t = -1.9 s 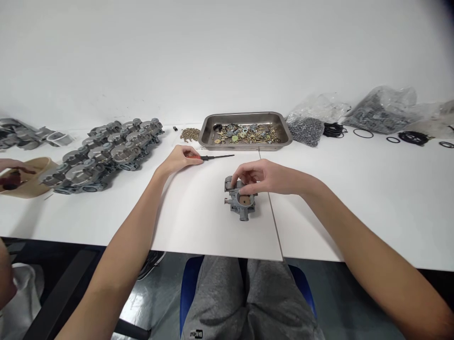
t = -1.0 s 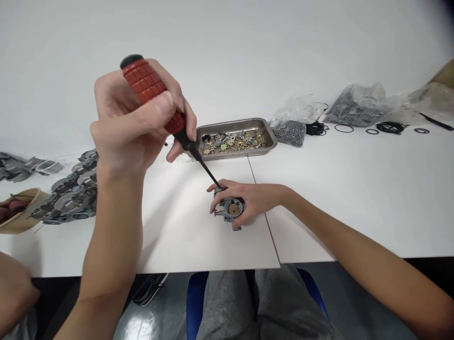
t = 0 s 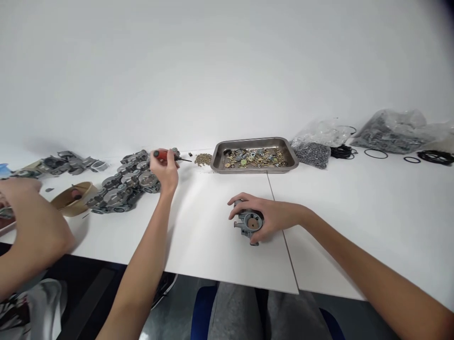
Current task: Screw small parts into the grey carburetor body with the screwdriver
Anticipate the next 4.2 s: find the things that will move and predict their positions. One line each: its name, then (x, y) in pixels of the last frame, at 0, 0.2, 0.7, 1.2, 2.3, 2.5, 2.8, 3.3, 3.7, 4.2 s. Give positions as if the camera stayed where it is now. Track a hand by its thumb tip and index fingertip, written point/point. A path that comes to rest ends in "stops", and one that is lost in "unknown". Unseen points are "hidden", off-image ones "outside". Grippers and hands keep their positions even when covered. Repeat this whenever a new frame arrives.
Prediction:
red-handled screwdriver: (171, 156) (177, 163) (181, 164) (179, 161) (225, 173) (225, 173) (224, 173) stops
left hand: (173, 148)/(169, 154) (177, 155)/(175, 158) (182, 157)/(178, 161) (178, 155)/(175, 158) (221, 164)/(219, 167) (221, 165)/(219, 167) (219, 164)/(217, 167) (213, 161)/(213, 165) stops
right hand: (255, 246)/(233, 223) (255, 249)/(233, 222) (255, 247)/(233, 222) (256, 247)/(233, 221) (249, 190)/(251, 184) (249, 190)/(250, 188) (251, 187)/(253, 186) (254, 182)/(254, 181) stops

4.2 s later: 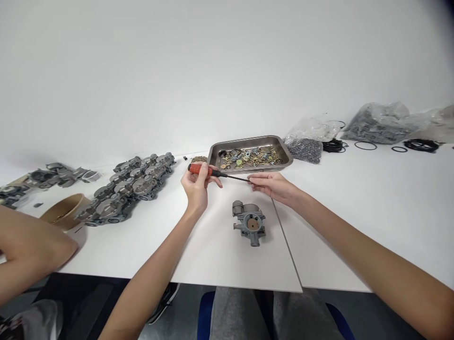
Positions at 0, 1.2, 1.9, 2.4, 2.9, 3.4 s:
red-handled screwdriver: (216, 174) (214, 172) (193, 139) (230, 173) (238, 175) (244, 178)
small brass screw: (250, 180) (248, 178) (236, 188) (247, 222) (252, 222) hidden
left hand: (206, 163)/(207, 167) (209, 163)/(206, 167) (192, 116)/(193, 126) (248, 167)/(240, 171) (255, 172)/(248, 173) (263, 187)/(263, 175)
right hand: (249, 180)/(248, 178) (247, 180)/(246, 179) (260, 248)/(228, 216) (250, 239)/(231, 229) stops

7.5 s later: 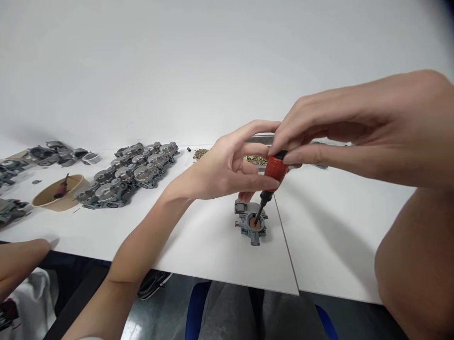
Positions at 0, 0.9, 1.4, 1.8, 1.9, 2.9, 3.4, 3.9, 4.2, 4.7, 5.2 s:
red-handled screwdriver: (272, 181) (270, 181) (268, 182) (267, 179) (267, 181) (265, 185) (265, 186) (265, 184) (265, 190) (268, 185) (257, 183)
left hand: (281, 187)/(291, 131) (286, 185)/(291, 142) (286, 192)/(294, 152) (279, 187)/(289, 140) (283, 190)/(288, 139) (285, 191)/(283, 138) (283, 190)/(287, 139) (284, 188)/(290, 166) (279, 188)/(295, 161) (299, 194)/(293, 168) (271, 181)/(286, 161)
right hand: (280, 162)/(275, 158) (280, 160)/(262, 166) (271, 160)/(267, 161) unknown

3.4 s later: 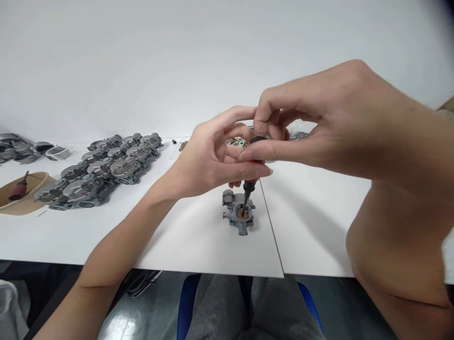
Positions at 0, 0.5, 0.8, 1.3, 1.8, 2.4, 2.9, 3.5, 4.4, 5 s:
red-handled screwdriver: (252, 174) (251, 172) (251, 178) (254, 173) (242, 171) (247, 175) (248, 175) (248, 175) (254, 186) (248, 175)
left hand: (270, 177)/(275, 122) (271, 175)/(277, 151) (266, 175)/(283, 145) (286, 180)/(280, 153) (257, 168)/(273, 145) (272, 193)/(246, 160) (253, 176)/(283, 152) (281, 188)/(248, 160) (263, 196)/(286, 175) (272, 189)/(255, 157)
right hand: (243, 148)/(271, 148) (294, 119)/(291, 133) (252, 241)/(223, 200) (232, 229)/(221, 213) (232, 228)/(222, 216) stops

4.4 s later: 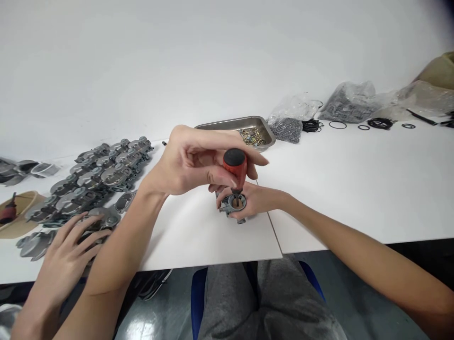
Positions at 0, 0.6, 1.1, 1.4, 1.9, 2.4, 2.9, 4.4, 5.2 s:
red-handled screwdriver: (236, 174) (228, 165) (233, 164) (233, 162) (166, 138) (202, 171) (202, 174) (203, 176) hidden
grey carburetor body with brass plate: (234, 202) (232, 202) (234, 202) (232, 203) (234, 211) (237, 222) (264, 237) outside hidden
left hand: (244, 183)/(264, 160) (253, 175)/(235, 146) (249, 172)/(238, 144) (241, 156)/(240, 140) (137, 117)/(138, 114) (193, 167)/(189, 167) (190, 166)/(188, 168) (134, 217)/(130, 218) unknown
right hand: (232, 216)/(219, 209) (231, 217)/(218, 209) (232, 216)/(217, 204) (233, 217)/(218, 204) (234, 219)/(218, 201) (235, 219)/(218, 201) (261, 206)/(251, 198) (244, 167)/(236, 161) (109, 182)/(104, 166)

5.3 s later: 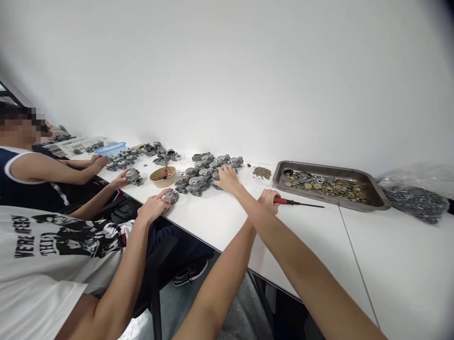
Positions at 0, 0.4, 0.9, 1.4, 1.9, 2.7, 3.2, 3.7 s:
red-handled screwdriver: hidden hidden hidden (311, 217) (311, 217) (311, 217) (313, 214) (303, 203)
grey carburetor body: (219, 177) (224, 179) (355, 246) (352, 276) (348, 293) (329, 259) (322, 258) (325, 263)
right hand: (215, 182)/(217, 171) (220, 186)/(224, 174) (339, 251)/(348, 228) (353, 301)/(338, 268) (356, 327)/(348, 270) (319, 259)/(334, 254) (314, 265)/(324, 251) (369, 221)/(360, 219)

